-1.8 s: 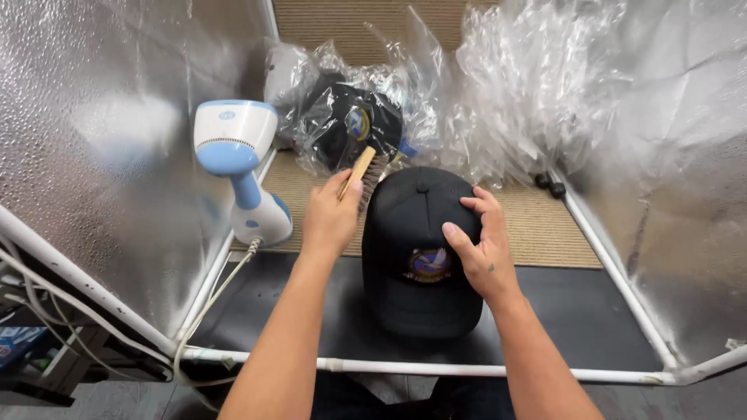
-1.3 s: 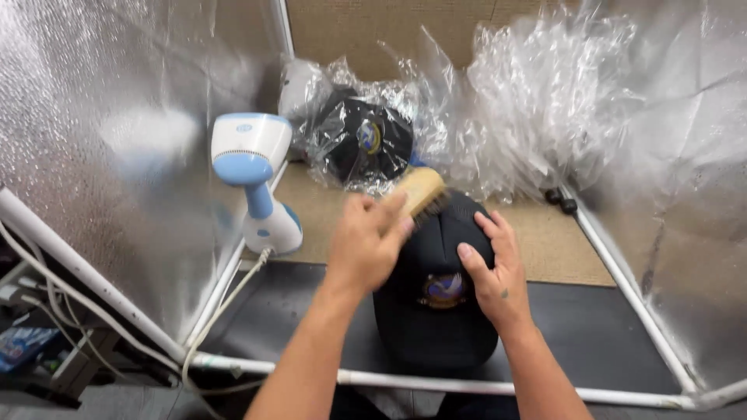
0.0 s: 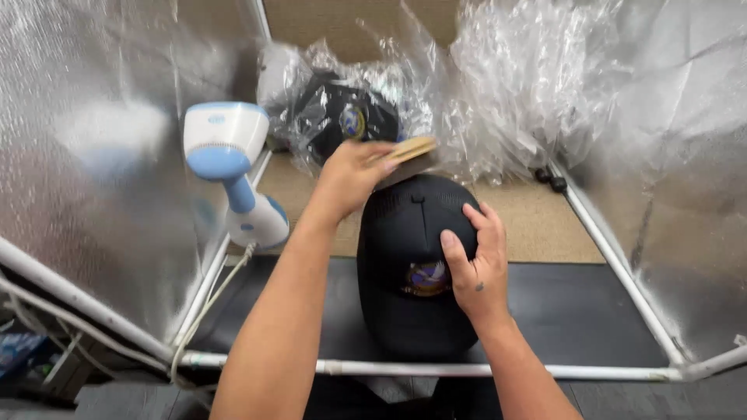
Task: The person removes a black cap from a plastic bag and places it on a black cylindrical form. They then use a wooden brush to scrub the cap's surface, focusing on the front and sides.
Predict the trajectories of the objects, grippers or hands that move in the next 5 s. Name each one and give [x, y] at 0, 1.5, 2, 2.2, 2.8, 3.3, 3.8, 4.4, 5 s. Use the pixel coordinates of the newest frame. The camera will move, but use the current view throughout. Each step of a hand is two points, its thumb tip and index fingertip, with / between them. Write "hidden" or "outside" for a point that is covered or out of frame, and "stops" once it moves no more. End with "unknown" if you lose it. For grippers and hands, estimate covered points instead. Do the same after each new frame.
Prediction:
wooden bristle brush: [400, 157] [350, 190] [330, 229] [345, 253] [388, 204] [361, 186] [359, 172] [457, 172] [436, 174]
left hand: [398, 158]/[397, 146] [350, 200]/[342, 191] [329, 244]/[319, 217] [348, 260]/[339, 245] [389, 231]/[383, 201] [359, 198]/[355, 183] [361, 183]/[357, 167] [450, 177]/[455, 157] [429, 189]/[432, 161]
right hand: [443, 235]/[465, 207] [441, 235]/[464, 207] [448, 231]/[444, 203] [447, 230]/[443, 203] [447, 228]/[445, 203] [445, 230]/[445, 205] [442, 228]/[443, 205] [407, 264]/[441, 218] [406, 262]/[440, 219]

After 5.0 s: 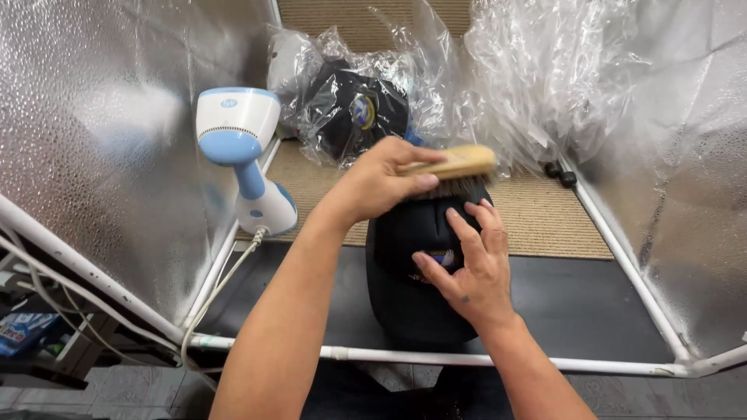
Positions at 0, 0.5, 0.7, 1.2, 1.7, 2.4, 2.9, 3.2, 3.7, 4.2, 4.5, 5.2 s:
wooden bristle brush: [448, 166] [426, 153] [377, 177] [366, 211] [353, 251] [389, 182] [397, 183] [399, 156] [390, 151] [356, 208] [408, 175] [484, 172]
left hand: [440, 180]/[444, 153] [415, 155]/[418, 140] [376, 172]/[374, 171] [378, 184]/[372, 186] [352, 255]/[347, 247] [394, 199]/[386, 175] [396, 201]/[389, 179] [401, 178]/[397, 155] [388, 155]/[384, 145] [375, 198]/[366, 205] [391, 192]/[391, 168] [450, 255]/[420, 205]
right hand: [416, 253]/[451, 211] [414, 253]/[449, 211] [418, 254]/[451, 211] [418, 254]/[451, 212] [419, 258]/[450, 216] [421, 257]/[451, 216] [418, 256]/[448, 215] [418, 254]/[448, 213] [416, 251]/[448, 209] [417, 253]/[449, 209] [419, 255]/[448, 214] [474, 194]/[492, 162]

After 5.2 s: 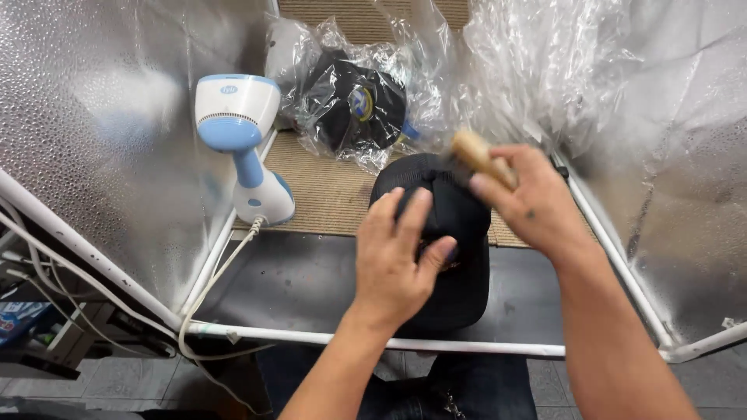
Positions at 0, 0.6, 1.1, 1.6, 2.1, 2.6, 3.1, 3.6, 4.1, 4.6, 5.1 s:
wooden bristle brush: [484, 163] [423, 149] [496, 146] [501, 211] [485, 167] [472, 160] [472, 169] [500, 202] [497, 179] [509, 225] [507, 215]
left hand: [452, 242]/[424, 193] [458, 252]/[441, 213] [426, 192]/[422, 170] [404, 165]/[396, 155] [398, 165]/[396, 154] stops
right hand: [475, 185]/[492, 153] [427, 156]/[418, 139] [500, 146]/[498, 133] [511, 214]/[513, 204] [485, 169]/[488, 165] [461, 156]/[465, 159] [461, 167]/[463, 176] [499, 192]/[501, 193] [506, 199]/[510, 171] [521, 231]/[525, 219] [509, 218]/[515, 209]

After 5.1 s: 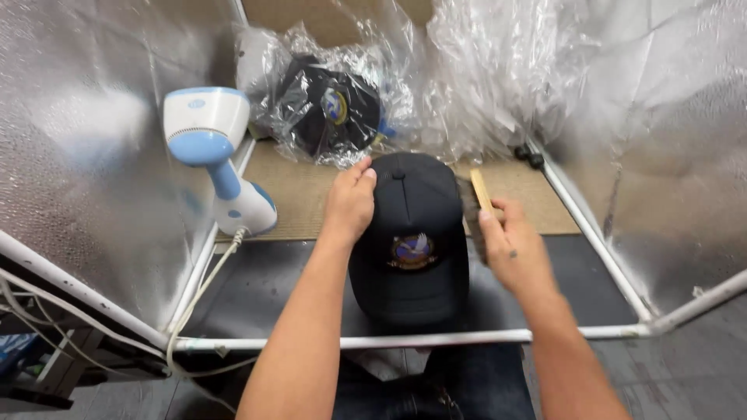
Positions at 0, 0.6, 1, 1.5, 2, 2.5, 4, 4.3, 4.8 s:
wooden bristle brush: [481, 210] [472, 191] [434, 159] [462, 176] [490, 186] [404, 199] [427, 292] [345, 324] [500, 255]
right hand: [483, 213]/[490, 203] [470, 199]/[475, 190] [440, 160]/[444, 151] [436, 160]/[448, 178] [489, 186]/[490, 179] [414, 230]/[411, 208] [438, 318]/[433, 294] [345, 348]/[349, 331] [515, 279]/[512, 241]

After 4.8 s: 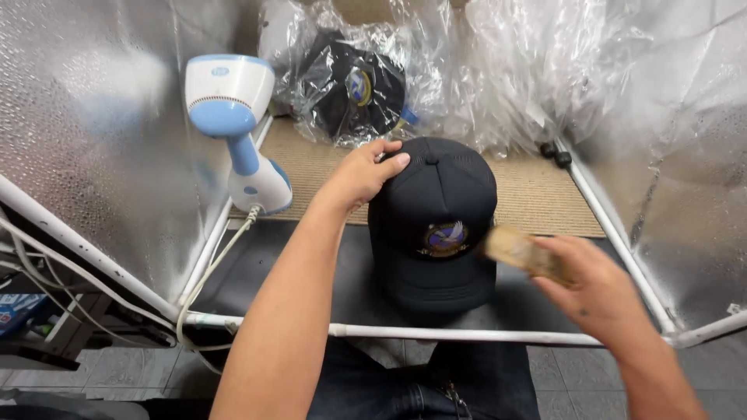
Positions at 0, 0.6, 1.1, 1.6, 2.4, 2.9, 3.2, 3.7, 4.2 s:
wooden bristle brush: [525, 257] [494, 265] [441, 250] [504, 159] [485, 285] [409, 255] [498, 286] [487, 276] [506, 256]
right hand: [539, 283]/[539, 244] [510, 286]/[505, 255] [462, 264]/[449, 238] [505, 184]/[512, 155] [503, 319]/[490, 282] [414, 279]/[406, 258] [516, 312]/[502, 287] [507, 307]/[496, 278] [514, 276]/[508, 246]

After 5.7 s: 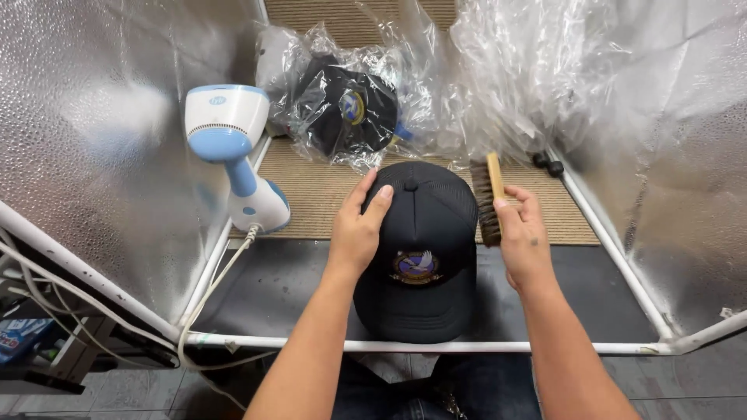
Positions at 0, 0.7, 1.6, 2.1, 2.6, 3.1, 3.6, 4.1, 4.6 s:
wooden bristle brush: [490, 198] [477, 177] [424, 159] [448, 162] [446, 176] [493, 242] [497, 237] [477, 166] [446, 151]
left hand: [390, 186]/[375, 169] [416, 229]/[395, 199] [450, 259]/[441, 223] [451, 259]/[444, 227] stops
right hand: [501, 202]/[505, 195] [488, 178]/[482, 168] [429, 154]/[428, 148] [439, 159]/[444, 167] [459, 185]/[453, 163] [504, 237]/[491, 223] [507, 233]/[494, 224] [480, 170]/[482, 157] [454, 148]/[450, 147]

